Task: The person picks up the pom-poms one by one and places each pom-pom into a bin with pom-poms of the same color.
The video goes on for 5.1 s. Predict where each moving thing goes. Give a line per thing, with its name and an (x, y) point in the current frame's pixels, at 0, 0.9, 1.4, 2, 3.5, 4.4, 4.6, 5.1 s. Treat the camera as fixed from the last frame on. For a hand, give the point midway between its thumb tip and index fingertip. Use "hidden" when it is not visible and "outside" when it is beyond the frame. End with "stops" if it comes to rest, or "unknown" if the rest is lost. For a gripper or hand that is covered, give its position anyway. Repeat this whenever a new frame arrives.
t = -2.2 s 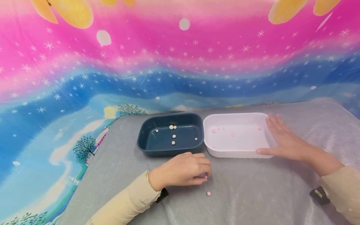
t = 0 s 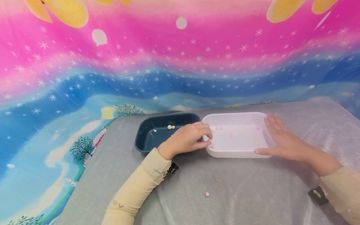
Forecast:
small pink pom-pom: (210, 141) (211, 133) stops
left hand: (212, 142) (214, 135) (212, 133) (209, 137) (208, 156) (210, 176) (210, 181) (211, 193)

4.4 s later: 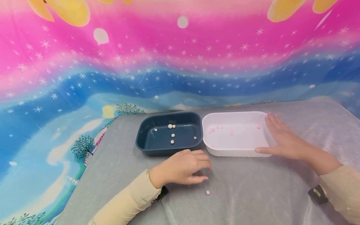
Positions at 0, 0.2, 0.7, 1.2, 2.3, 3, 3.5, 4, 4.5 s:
left hand: (211, 175) (211, 179) (211, 191) (210, 195) (209, 195) (209, 194) (208, 192) (207, 191) (207, 188)

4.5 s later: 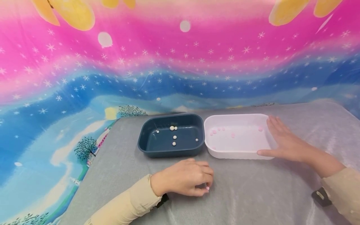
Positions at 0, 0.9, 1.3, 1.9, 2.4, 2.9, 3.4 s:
small pink pom-pom: (208, 188) (211, 176) (214, 170) (217, 157) (218, 150) (217, 143) (216, 138)
left hand: (208, 190) (212, 176) (216, 170) (219, 157) (220, 151) (219, 144) (218, 139)

